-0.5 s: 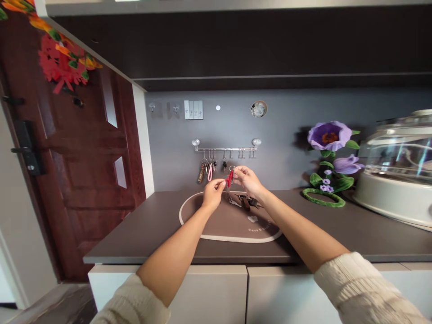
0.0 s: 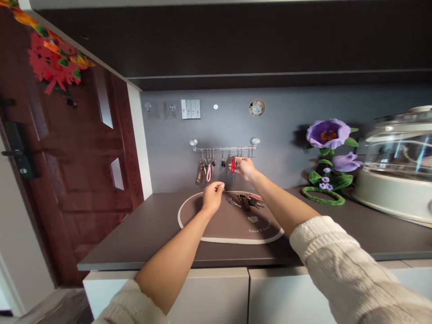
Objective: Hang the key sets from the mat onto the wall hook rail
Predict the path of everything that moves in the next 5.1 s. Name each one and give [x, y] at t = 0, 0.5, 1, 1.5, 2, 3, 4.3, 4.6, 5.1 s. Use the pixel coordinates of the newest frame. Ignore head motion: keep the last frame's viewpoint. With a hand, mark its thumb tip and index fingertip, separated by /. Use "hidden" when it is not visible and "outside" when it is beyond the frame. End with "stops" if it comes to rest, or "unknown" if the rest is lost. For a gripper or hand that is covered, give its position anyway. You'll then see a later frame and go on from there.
small silver key set: hidden hidden hidden hidden hidden [227, 196] [239, 163] [238, 164] [239, 167]
left hand: [223, 185]/[225, 185] [222, 186]/[224, 187] [221, 188]/[224, 188] [221, 190]/[223, 189] [221, 195]/[222, 192] [224, 192]/[225, 193] [227, 190]/[228, 190] stops
right hand: [235, 159]/[235, 159] [232, 159]/[231, 160] [231, 161]/[232, 162] [231, 174]/[231, 176] [230, 199]/[230, 202] [225, 190]/[227, 192] [240, 161]/[239, 160] [241, 159]/[240, 159] [241, 162]/[240, 163]

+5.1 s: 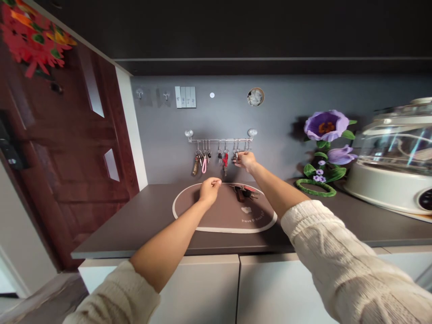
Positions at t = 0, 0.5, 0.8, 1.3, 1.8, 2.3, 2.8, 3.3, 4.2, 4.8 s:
key set with brown leather strap: [240, 193] [240, 193] [240, 193] [239, 194] [243, 191] [242, 187] [239, 190] [235, 191] [244, 162] [240, 161]
left hand: [220, 182]/[221, 182] [225, 179]/[228, 178] [227, 185]/[228, 185] [228, 185]/[230, 185] [231, 184]/[232, 183] [236, 182]/[237, 179] [236, 181]/[237, 184] [229, 175]/[230, 177] [225, 175]/[227, 176] [223, 175]/[225, 176]
right hand: [237, 154]/[237, 155] [238, 166]/[239, 166] [240, 185]/[239, 186] [244, 189]/[242, 192] [246, 180]/[246, 183] [248, 170]/[247, 173] [244, 174]/[243, 177] [242, 176]/[239, 179] [245, 149]/[245, 154] [242, 149]/[241, 149]

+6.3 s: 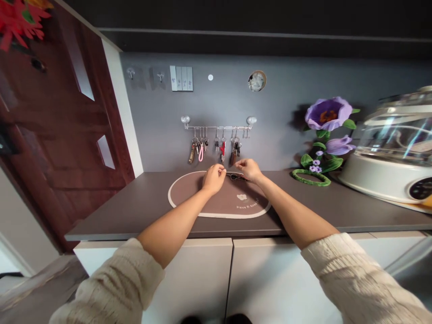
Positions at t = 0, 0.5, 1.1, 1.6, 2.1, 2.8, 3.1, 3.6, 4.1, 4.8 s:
black and silver key bunch: [234, 176] [233, 177] [232, 179] [230, 172] [227, 172] [223, 172] [223, 173] [225, 169] [243, 148] [245, 146]
left hand: [224, 170]/[224, 169] [224, 173]/[225, 170] [223, 174]/[225, 170] [225, 171]/[225, 171] [224, 168]/[226, 171] [217, 166]/[221, 167] [216, 166]/[221, 166] [218, 163]/[222, 165] [222, 164]/[223, 165] [225, 166]/[226, 168]
right hand: [237, 166]/[235, 167] [234, 174]/[235, 177] [234, 177]/[234, 175] [232, 169]/[232, 169] [229, 167]/[231, 166] [229, 163]/[228, 161] [227, 166]/[227, 168] [228, 165]/[228, 166] [244, 138]/[246, 146] [248, 136]/[249, 138]

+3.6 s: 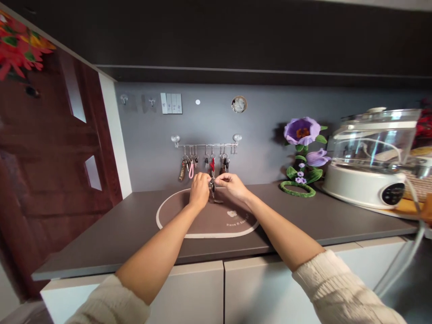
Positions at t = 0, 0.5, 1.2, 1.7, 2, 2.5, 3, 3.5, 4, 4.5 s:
black and silver key bunch: [213, 185] [230, 164] [233, 161] [233, 163] stops
key with orange-red tag: hidden [236, 192] [236, 192] [236, 192] [236, 192] [236, 192] [236, 193] [233, 192] [231, 190] [234, 182]
left hand: [207, 179]/[210, 181] [211, 180]/[212, 181] [214, 182]/[215, 184] [214, 183]/[216, 184] [215, 184]/[217, 186] [217, 187]/[218, 189] [218, 192]/[220, 192] stops
right hand: [215, 181]/[216, 182] [229, 154]/[232, 161] [235, 151]/[235, 153] [235, 155]/[235, 157] [235, 158]/[236, 159] [238, 169]/[238, 170] [233, 191]/[233, 191] [233, 191]/[232, 190] [231, 185]/[230, 186] [233, 174]/[234, 176]

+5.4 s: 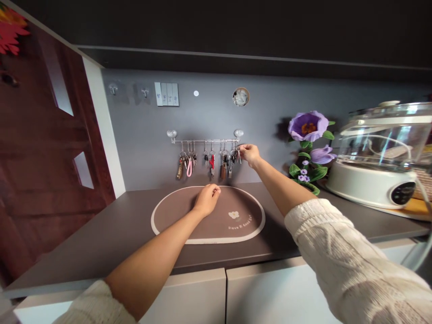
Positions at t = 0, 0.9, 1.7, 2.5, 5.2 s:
small key set with black head: [194, 157] [194, 157] [194, 157] [194, 157] [186, 199]
left hand: [219, 191]/[220, 194] [215, 187]/[214, 183] [206, 232]/[189, 182] [188, 174]/[168, 159] [191, 201]/[183, 197]
right hand: [240, 148]/[239, 149] [241, 153]/[239, 153] [233, 219]/[242, 175] [234, 165]/[245, 157] [205, 159]/[208, 160]

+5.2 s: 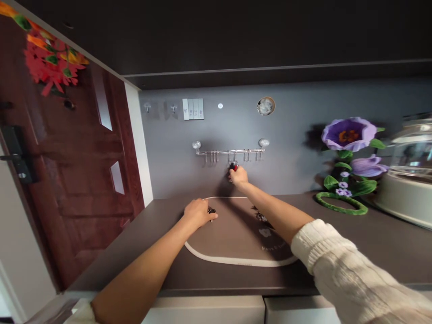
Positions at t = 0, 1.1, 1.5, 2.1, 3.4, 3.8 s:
key set with red fob: [236, 168] [240, 220] [240, 220] [240, 220] hidden hidden
black-headed keys: [231, 167] [230, 220] stops
left hand: [217, 215]/[208, 209] [218, 196]/[215, 187] [197, 173]/[199, 197] [202, 178]/[199, 197] [206, 209]/[201, 213] [207, 201]/[206, 203]
right hand: [228, 170]/[231, 171] [244, 206]/[241, 202] [253, 170]/[256, 194] [242, 169]/[241, 192] [215, 197]/[216, 198] [216, 197]/[216, 197]

